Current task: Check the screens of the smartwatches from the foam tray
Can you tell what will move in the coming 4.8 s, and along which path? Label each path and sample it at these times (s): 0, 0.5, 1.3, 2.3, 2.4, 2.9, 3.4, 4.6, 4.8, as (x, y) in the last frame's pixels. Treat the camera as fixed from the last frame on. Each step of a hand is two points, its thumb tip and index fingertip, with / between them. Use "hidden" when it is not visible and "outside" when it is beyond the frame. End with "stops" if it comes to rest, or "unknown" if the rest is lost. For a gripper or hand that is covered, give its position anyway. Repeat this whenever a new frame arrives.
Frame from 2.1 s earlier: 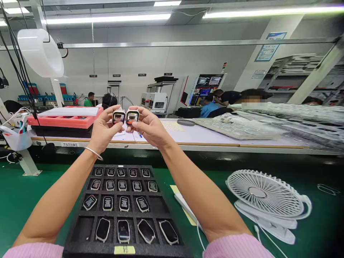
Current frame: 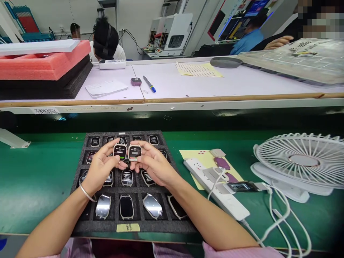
black foam tray: (127, 180) (127, 180) (127, 180) (127, 178) (126, 178) (124, 166) stops
strapless silver smartwatch: (120, 152) (121, 154) (104, 171) (82, 205) stops
strapless silver smartwatch: (135, 153) (136, 153) (147, 159) (165, 176) (165, 176) (165, 176) (165, 176) hidden hidden
strapless silver smartwatch: (103, 206) (103, 206) (103, 206) (103, 206) (103, 206) (103, 206) (103, 188) (107, 145) (106, 144)
strapless silver smartwatch: (126, 207) (126, 207) (126, 207) (126, 207) (126, 207) (126, 207) (123, 190) (123, 146) (121, 149)
left hand: (122, 155)/(119, 138) (119, 150)/(120, 141) (109, 185)/(108, 157) (58, 208)/(70, 188) (58, 211)/(71, 190) (62, 194)/(75, 177) (106, 191)/(98, 190) (119, 147)/(113, 140) (113, 147)/(109, 137)
right hand: (135, 159)/(131, 144) (135, 157)/(132, 145) (148, 175)/(143, 148) (200, 198)/(179, 179) (198, 204)/(177, 184) (198, 187)/(173, 170) (126, 193)/(132, 193) (125, 148)/(120, 136) (125, 153)/(117, 142)

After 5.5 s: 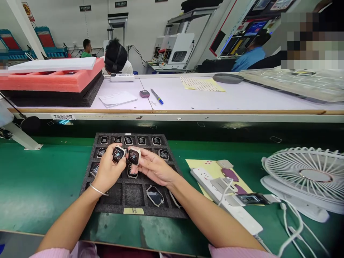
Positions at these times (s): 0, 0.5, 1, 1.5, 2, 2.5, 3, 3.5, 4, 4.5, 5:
strapless silver smartwatch: (118, 154) (119, 155) (120, 155) (119, 156) (119, 156) (120, 156) (121, 158) (123, 154) (124, 157) stops
right hand: (138, 159)/(128, 149) (138, 160)/(128, 150) (139, 161)/(129, 150) (139, 162)/(129, 151) (140, 162)/(131, 150) (141, 161)/(132, 149) (141, 163)/(131, 152) (139, 150)/(134, 147) (139, 162)/(136, 148) (137, 158)/(135, 149) (137, 161)/(135, 149)

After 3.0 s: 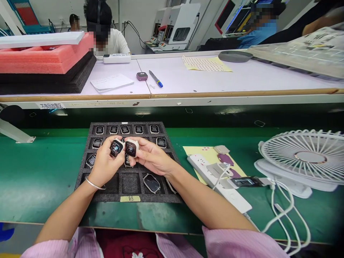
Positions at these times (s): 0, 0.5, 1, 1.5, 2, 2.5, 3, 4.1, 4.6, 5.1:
strapless silver smartwatch: (117, 148) (119, 144) (120, 147) (121, 148) (120, 148) (121, 148) (123, 149) (122, 144) outside (113, 163)
strapless silver smartwatch: (131, 148) (134, 144) (135, 145) (135, 146) (135, 146) (136, 146) (137, 146) (135, 144) (151, 201) (180, 147)
left hand: (124, 150)/(121, 139) (120, 141)/(118, 133) (120, 146)/(119, 138) (121, 151)/(119, 140) (125, 149)/(120, 140) (125, 150)/(120, 140) (122, 150)/(122, 142) (127, 151)/(122, 136) unknown
right hand: (136, 153)/(126, 141) (135, 140)/(130, 136) (135, 152)/(131, 137) (133, 148)/(131, 138) (133, 151)/(130, 139) (131, 152)/(132, 139) (132, 147)/(131, 140) (133, 151)/(131, 137) (140, 204)/(135, 163) (187, 165)/(173, 131)

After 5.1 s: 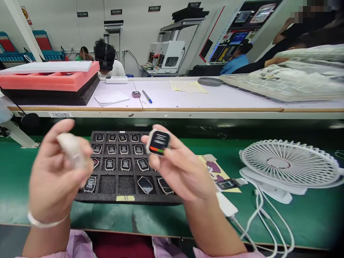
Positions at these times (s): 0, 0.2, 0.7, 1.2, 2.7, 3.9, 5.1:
strapless silver smartwatch: (112, 156) (109, 143) (116, 143) (117, 137) (119, 139) (122, 142) (120, 123)
strapless silver smartwatch: (159, 142) (135, 145) (136, 143) (135, 137) (132, 139) (135, 140) (134, 121)
right hand: (162, 153)/(155, 132) (139, 141)/(134, 135) (141, 136)/(133, 133) (140, 129)/(132, 128) (134, 148)/(130, 131) (132, 146)/(131, 132) (139, 112)/(131, 112)

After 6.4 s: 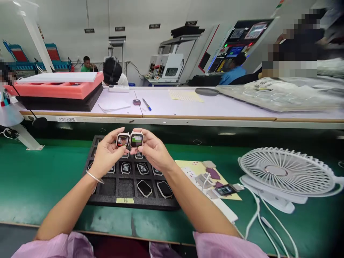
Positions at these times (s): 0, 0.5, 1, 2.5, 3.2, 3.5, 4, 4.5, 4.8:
strapless silver smartwatch: (123, 140) (123, 153) (125, 154) (120, 154) (122, 157) (122, 158) (123, 159) (122, 157) (122, 156)
strapless silver smartwatch: (137, 140) (135, 152) (136, 153) (132, 154) stops
left hand: (128, 147)/(124, 129) (128, 156)/(125, 144) (127, 155)/(126, 145) (124, 159)/(120, 146) (124, 158)/(122, 150) (124, 158)/(123, 150) (124, 156)/(123, 152) (125, 158)/(123, 150) (125, 159)/(122, 149)
right hand: (136, 147)/(134, 131) (135, 154)/(131, 145) (135, 155)/(132, 147) (133, 161)/(130, 148) (133, 161)/(129, 150) (132, 159)/(129, 151) (132, 155)/(130, 153) (130, 158)/(129, 151) (131, 160)/(129, 150)

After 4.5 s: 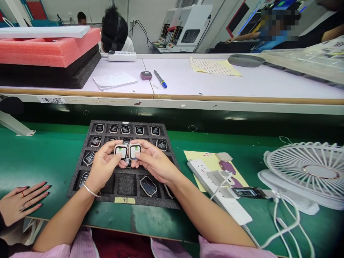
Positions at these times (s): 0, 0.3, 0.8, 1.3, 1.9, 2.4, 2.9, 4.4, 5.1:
left hand: (124, 153)/(122, 142) (124, 155)/(122, 141) (124, 153)/(123, 144) (125, 154)/(122, 142) (126, 154)/(122, 145) (127, 155)/(121, 144) (126, 158)/(120, 139) (121, 148)/(121, 146) (122, 169)/(118, 144)
right hand: (132, 154)/(130, 144) (133, 156)/(130, 143) (134, 150)/(131, 145) (133, 155)/(131, 143) (133, 152)/(133, 146) (133, 156)/(133, 145) (134, 159)/(135, 141) (137, 147)/(137, 145) (131, 169)/(130, 147)

